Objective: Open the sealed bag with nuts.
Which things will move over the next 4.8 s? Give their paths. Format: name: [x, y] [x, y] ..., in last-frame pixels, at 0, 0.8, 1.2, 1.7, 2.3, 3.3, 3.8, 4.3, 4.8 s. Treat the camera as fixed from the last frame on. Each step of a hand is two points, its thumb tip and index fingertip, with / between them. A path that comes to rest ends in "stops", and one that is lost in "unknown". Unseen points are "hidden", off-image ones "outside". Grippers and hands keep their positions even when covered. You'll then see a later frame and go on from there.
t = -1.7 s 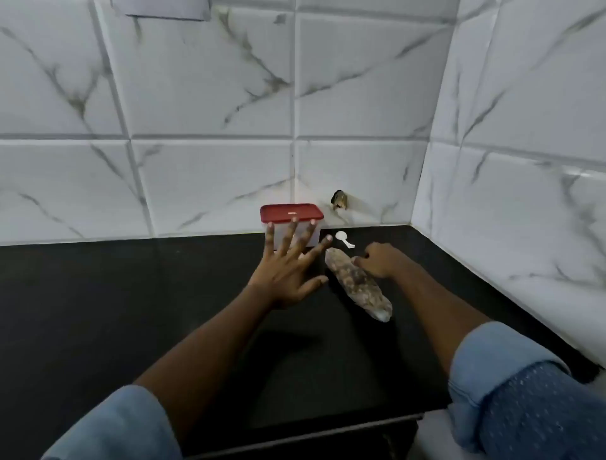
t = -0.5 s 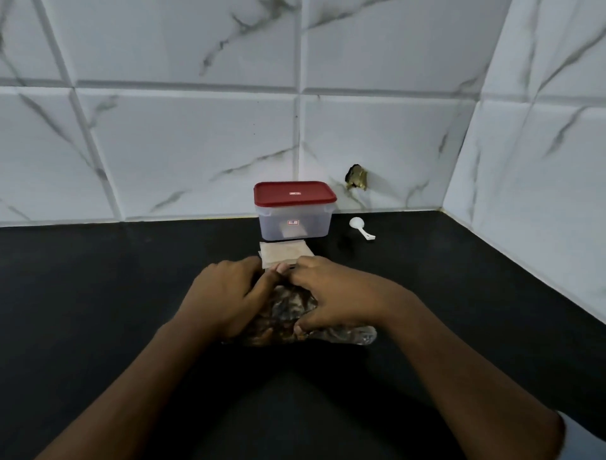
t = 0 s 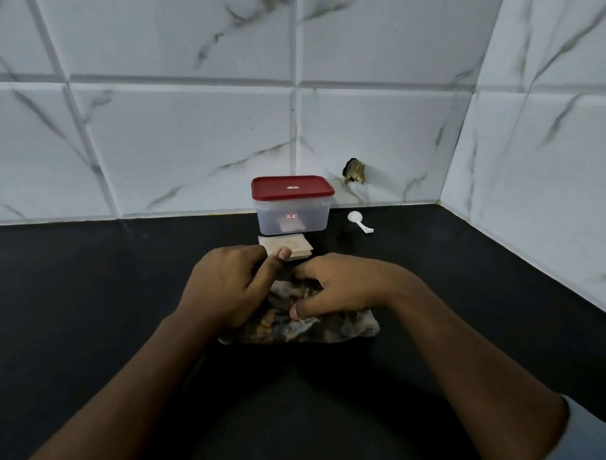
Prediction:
clear zip bag of nuts: [295, 318] [286, 316] [268, 319] [290, 314] [289, 310] [294, 303] [297, 317] [294, 297] [280, 282]
left hand: [282, 250]/[254, 282] [268, 274]/[275, 271] [282, 280]/[286, 270] [279, 240]/[303, 245] [272, 237]/[290, 231] [260, 234]/[272, 216] [282, 245]/[286, 230] [253, 223]/[260, 212] [187, 207]/[186, 186]
right hand: [290, 308]/[290, 293] [308, 275]/[305, 271] [302, 252]/[289, 247] [315, 242]/[297, 227] [293, 240]/[286, 215] [318, 231]/[305, 229] [263, 244]/[281, 238] [312, 201]/[302, 196] [352, 178]/[363, 164]

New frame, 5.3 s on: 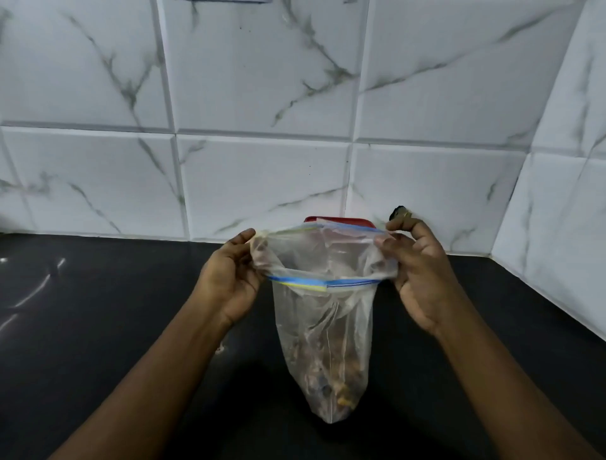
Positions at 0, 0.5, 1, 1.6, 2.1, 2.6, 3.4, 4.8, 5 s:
clear zip bag of nuts: [326, 322] [328, 328] [327, 306] [328, 310] [333, 310] [335, 317] [342, 323] [327, 313] [327, 311]
left hand: [254, 244]/[256, 234] [285, 262]/[288, 263] [265, 265]/[270, 245] [286, 268]/[287, 272] [294, 279]/[298, 264] [273, 279]/[288, 268] [309, 271]/[283, 266] [292, 272]/[283, 276] [298, 264]/[296, 270]
right hand: [376, 239]/[386, 229] [365, 267]/[371, 245] [396, 257]/[395, 239] [370, 261]/[374, 265] [366, 282]/[370, 268] [380, 256]/[376, 265] [374, 252]/[372, 279] [365, 271]/[356, 277] [372, 268]/[362, 273]

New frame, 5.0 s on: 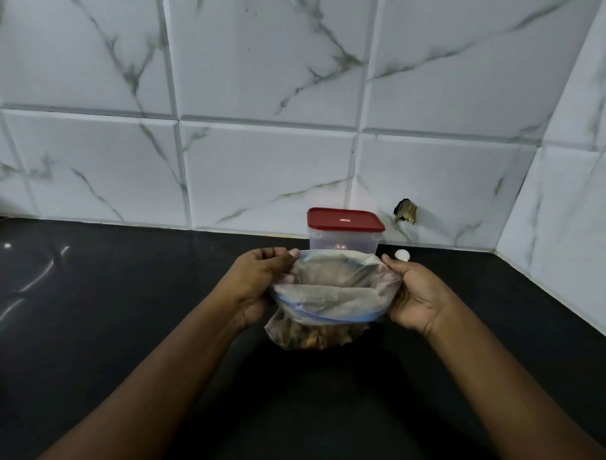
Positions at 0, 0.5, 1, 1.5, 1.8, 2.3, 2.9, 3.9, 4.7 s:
clear zip bag of nuts: [329, 302] [330, 308] [332, 310] [336, 318] [324, 323] [324, 329] [357, 335] [332, 332] [334, 342]
left hand: [301, 254]/[298, 260] [291, 262]/[295, 275] [294, 269]/[295, 285] [281, 295]/[287, 285] [304, 281]/[309, 301] [295, 300]/[275, 308] [334, 287]/[311, 320] [307, 273]/[303, 288] [315, 286]/[306, 294]
right hand: [376, 260]/[365, 264] [379, 252]/[372, 271] [369, 275]/[371, 264] [356, 281]/[354, 292] [370, 270]/[370, 268] [357, 289]/[370, 303] [343, 296]/[345, 304] [364, 283]/[368, 305] [346, 288]/[345, 295]

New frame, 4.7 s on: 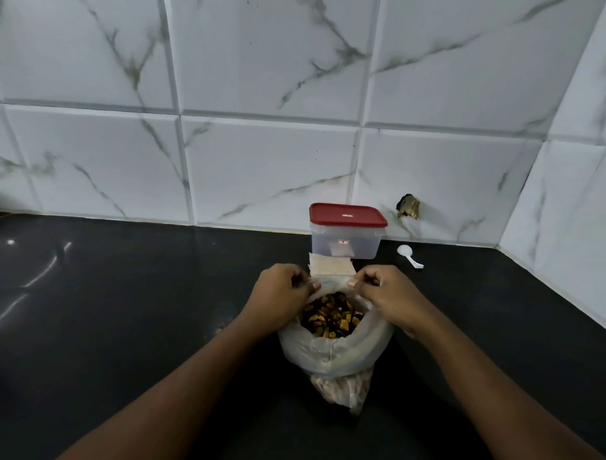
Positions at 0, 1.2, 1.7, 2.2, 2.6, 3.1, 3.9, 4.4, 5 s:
left hand: [318, 281]/[309, 289] [314, 355]/[345, 332] [314, 349]/[308, 344] [317, 404]/[310, 380] [306, 330]/[305, 347] [319, 280]/[314, 296] [311, 285]/[319, 298] [312, 277]/[298, 295] [285, 371]/[306, 360]
right hand: [349, 283]/[348, 290] [372, 345]/[344, 330] [370, 356]/[362, 346] [372, 392]/[364, 377] [386, 317]/[379, 308] [349, 278]/[350, 289] [343, 293]/[336, 292] [360, 280]/[357, 288] [384, 376]/[347, 355]

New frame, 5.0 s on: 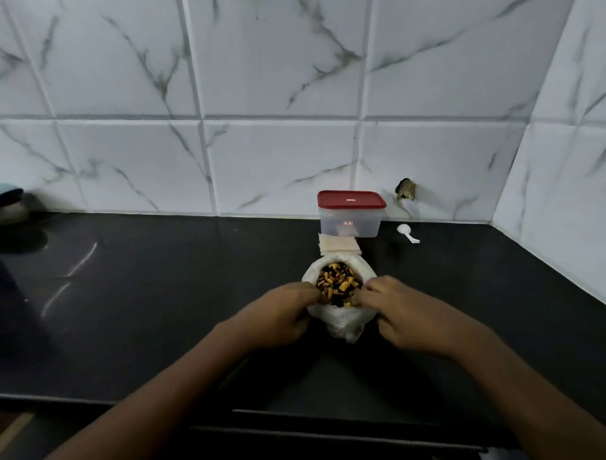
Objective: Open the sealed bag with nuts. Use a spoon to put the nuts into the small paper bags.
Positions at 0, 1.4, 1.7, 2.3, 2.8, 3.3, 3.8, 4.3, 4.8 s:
clear zip bag of nuts: [340, 294] [341, 302] [345, 299] [406, 273] [404, 274] [398, 280] [391, 274] stops
small white plastic spoon: [408, 233] [408, 233] [408, 233] [408, 233] [408, 233] [408, 233] [406, 231] [419, 235] [418, 249]
left hand: [302, 316]/[318, 309] [342, 332]/[322, 295] [349, 343]/[315, 265] [420, 314]/[386, 241] [410, 291]/[389, 233] [397, 312]/[384, 237] [368, 240]/[369, 245] [371, 251]/[368, 249] [361, 257]/[364, 245]
right hand: [378, 318]/[349, 304] [373, 297]/[373, 293] [355, 268]/[367, 268] [419, 261]/[418, 261] [411, 251]/[413, 266] [402, 241]/[407, 263] [412, 242]/[417, 246] [435, 228]/[426, 233] [423, 242]/[421, 248]

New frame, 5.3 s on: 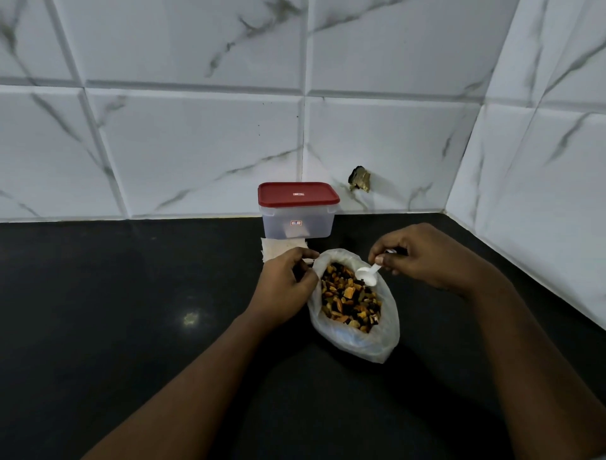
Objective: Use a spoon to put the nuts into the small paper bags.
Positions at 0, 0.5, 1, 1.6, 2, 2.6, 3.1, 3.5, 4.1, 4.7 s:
small white plastic spoon: [374, 270] [377, 269] [381, 277] [395, 258] stops
small paper bag: [282, 248] [282, 248] [282, 248] [282, 248] [286, 247] [301, 207] [289, 218] [288, 224] [303, 231] [300, 231]
left hand: [313, 270]/[318, 253] [314, 268]/[317, 252] [312, 264]/[316, 254] [271, 264]/[270, 243] [269, 263]/[273, 253] [284, 220]/[289, 220] [299, 233]/[296, 223] [296, 236]/[298, 231] [301, 239]/[295, 231] [268, 227]/[262, 210]
right hand: [377, 260]/[365, 262] [383, 256]/[371, 260] [392, 260]/[387, 268] [381, 229]/[380, 221] [319, 213]/[312, 214] [299, 245]/[296, 223] [310, 239]/[295, 230] [308, 240]/[295, 235] [323, 240]/[312, 238] [321, 227]/[313, 225]

